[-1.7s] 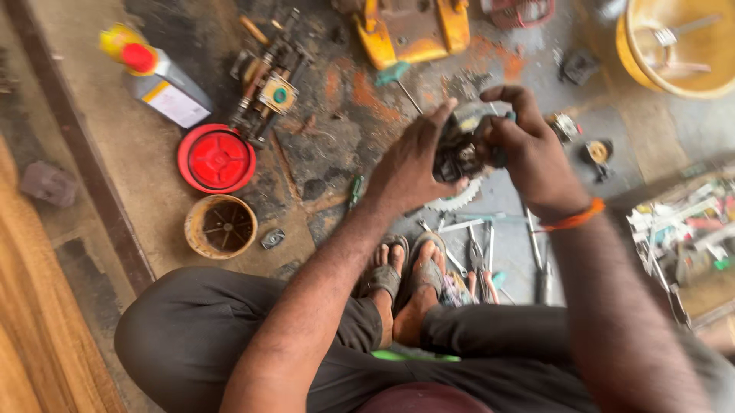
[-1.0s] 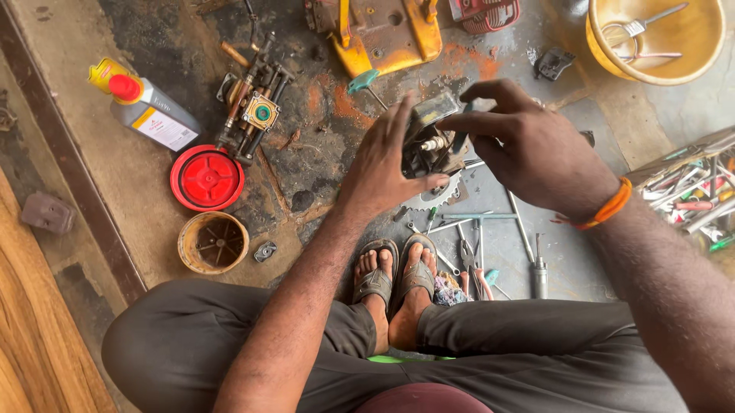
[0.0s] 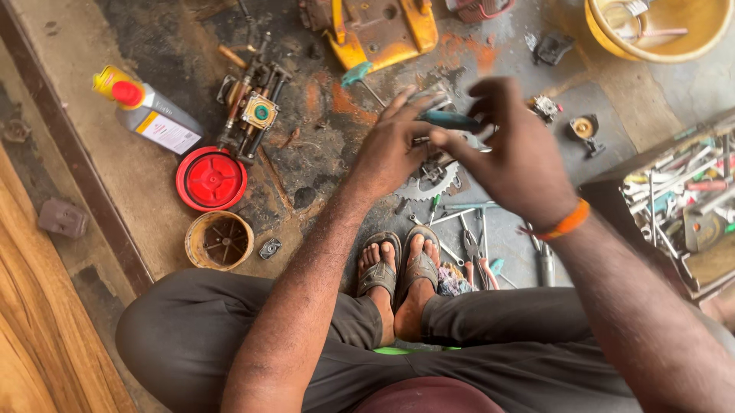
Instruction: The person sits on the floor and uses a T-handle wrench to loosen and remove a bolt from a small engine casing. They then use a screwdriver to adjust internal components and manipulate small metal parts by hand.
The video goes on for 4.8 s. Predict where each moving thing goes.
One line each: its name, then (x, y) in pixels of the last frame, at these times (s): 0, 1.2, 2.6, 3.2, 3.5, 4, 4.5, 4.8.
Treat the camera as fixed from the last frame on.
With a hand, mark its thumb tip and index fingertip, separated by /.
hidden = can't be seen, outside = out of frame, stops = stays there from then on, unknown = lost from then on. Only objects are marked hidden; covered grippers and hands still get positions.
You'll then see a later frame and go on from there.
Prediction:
teal T-handle wrench: (448, 119) (453, 141) (485, 115) (474, 117) (467, 120) (469, 114) (462, 107) (461, 114)
left hand: (440, 150)/(441, 136) (457, 155)/(441, 116) (450, 154)/(416, 92) (457, 151)/(455, 123) (461, 147)/(455, 132) (461, 142)/(452, 128) stops
right hand: (445, 137)/(476, 100) (458, 130)/(439, 111) (486, 130)/(486, 103) (480, 134)/(475, 106) (475, 135)/(469, 108) (474, 130)/(471, 103) (465, 126)/(474, 98) (499, 154)/(512, 128)

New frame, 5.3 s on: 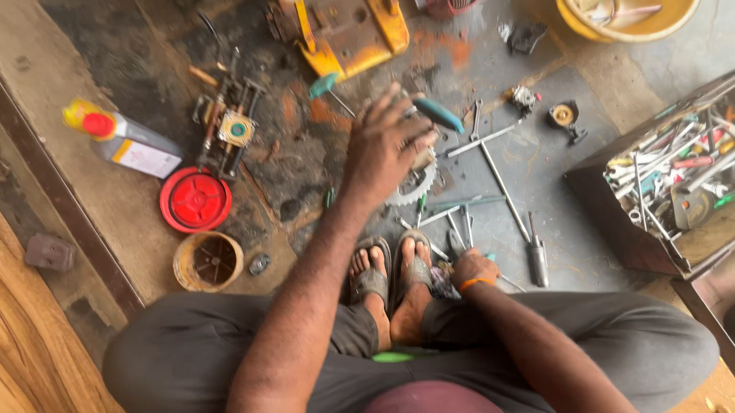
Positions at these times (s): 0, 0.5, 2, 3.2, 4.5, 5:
teal T-handle wrench: (438, 114) (450, 112) (452, 113) hidden (444, 148) (452, 145)
red-handled pliers: (458, 244) (548, 135) (475, 255) stops
left hand: (435, 144)/(429, 131) (442, 142)/(434, 128) (440, 142)/(434, 128) (445, 168)/(410, 101) (428, 180)/(402, 91) (430, 184)/(394, 97)
right hand: (456, 269)/(475, 260) (532, 154)/(536, 152) (499, 190)/(509, 184) (408, 160)/(426, 128) (463, 122)/(450, 113) (468, 125)/(478, 104)

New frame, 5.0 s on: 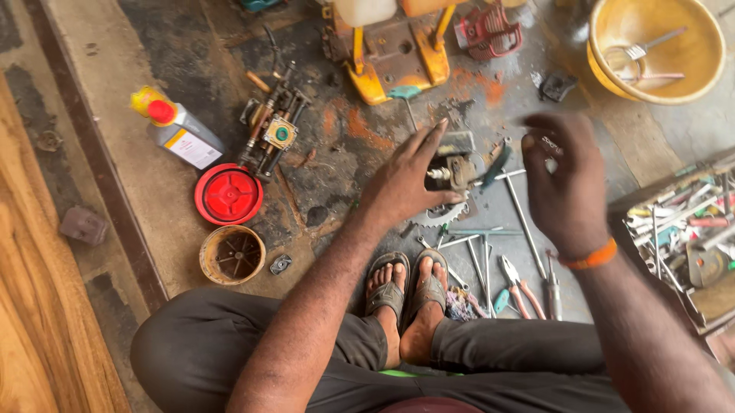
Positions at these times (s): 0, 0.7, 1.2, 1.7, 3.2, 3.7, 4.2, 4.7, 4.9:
small engine casing: (452, 166) (455, 187) (459, 187) (460, 190) (456, 153) (453, 160) (449, 166) (449, 175) (451, 177)
teal T-handle wrench: (495, 168) (483, 229) (489, 229) (533, 230) hidden hidden (465, 138) (457, 166) (449, 162)
left hand: (461, 203)/(439, 117) (475, 227)/(424, 150) (478, 227)/(436, 159) (478, 234)/(438, 169) (456, 168)/(436, 140) (457, 163)/(431, 127) (471, 190)/(436, 127) (465, 200)/(437, 136) (465, 201)/(436, 139)
right hand: (513, 151)/(526, 133) (492, 238)/(481, 212) (505, 247)/(493, 226) (517, 238)/(533, 217) (439, 165)/(450, 149) (423, 137)/(434, 137) (448, 157)/(460, 123) (463, 178)/(454, 154) (473, 152)/(471, 122)

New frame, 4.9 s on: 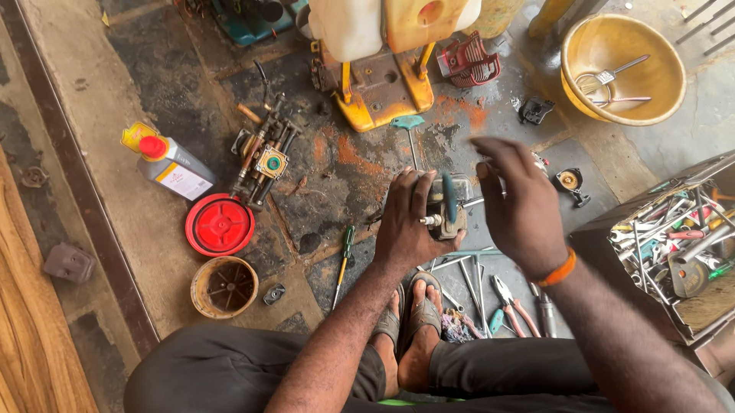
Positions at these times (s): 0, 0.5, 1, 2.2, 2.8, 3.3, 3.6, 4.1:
small engine casing: (448, 206) (446, 203) (449, 204) (447, 192) (451, 190) (449, 194) (451, 200) (447, 207)
teal T-handle wrench: (449, 197) (454, 222) (521, 216) hidden (480, 173) (491, 174) (478, 196) hidden
left hand: (463, 229)/(432, 171) (464, 234)/(434, 179) (465, 233)/(435, 181) (467, 226)/(431, 161) (463, 222)/(434, 156) (463, 222)/(432, 161) (462, 233)/(433, 170) (459, 240)/(438, 179)
right hand: (472, 186)/(468, 158) (466, 231)/(453, 211) (517, 229)/(526, 208) (460, 189)/(476, 168) (455, 180)/(465, 184) (465, 185)/(485, 148) (466, 208)/(438, 180) (490, 229)/(456, 213)

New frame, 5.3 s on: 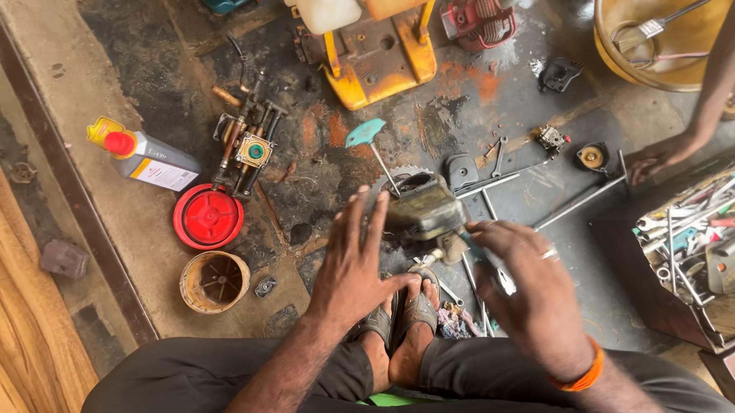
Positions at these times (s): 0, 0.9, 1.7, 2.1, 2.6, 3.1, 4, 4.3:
teal T-handle wrench: (480, 252) (480, 251) (496, 248) (491, 254) (483, 248) (481, 240) (480, 236) (487, 244)
left hand: (416, 288)/(379, 201) (407, 247)/(405, 198) (405, 244)/(382, 193) (397, 245)/(367, 195) (378, 213)/(374, 215) (381, 198)/(420, 215) (390, 194)/(422, 203) (391, 195)/(424, 205)
right hand: (472, 274)/(478, 233) (490, 271)/(480, 241) (504, 253)/(524, 228) (498, 252)/(521, 222) (471, 271)/(489, 225) (478, 266)/(487, 233) (489, 255)/(505, 221) (506, 233)/(527, 198)

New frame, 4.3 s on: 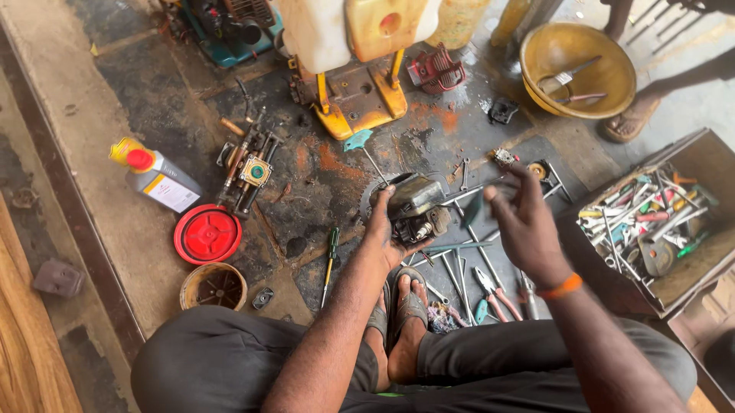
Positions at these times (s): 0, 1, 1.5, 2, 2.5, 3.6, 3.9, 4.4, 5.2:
small engine casing: (416, 209) (396, 193) (395, 196) (399, 190) (397, 182) stops
teal T-handle wrench: (473, 208) (491, 240) (477, 280) (468, 305) stops
teal T-handle wrench: (357, 140) (366, 121) (392, 159) (381, 162) (383, 144) (371, 142) stops
long steel T-handle socket wrench: (548, 194) (548, 194) (548, 194) (540, 181) (590, 158) (424, 132) (416, 132) (417, 124) (410, 113)
left hand: (389, 185)/(415, 197) (381, 186)/(373, 188) (380, 198)/(363, 181) (419, 223)/(364, 174) (419, 220)/(359, 167) (419, 219)/(365, 175) (418, 217)/(365, 175) (416, 223)/(374, 171) (395, 227)/(371, 161)
right hand: (487, 193)/(499, 168) (500, 269)/(489, 255) (465, 280)/(470, 276) (494, 221)/(507, 227) (592, 169)/(574, 183) (545, 58)/(529, 108) (505, 51)/(488, 75) (506, 55)/(490, 63) (436, 37)/outside

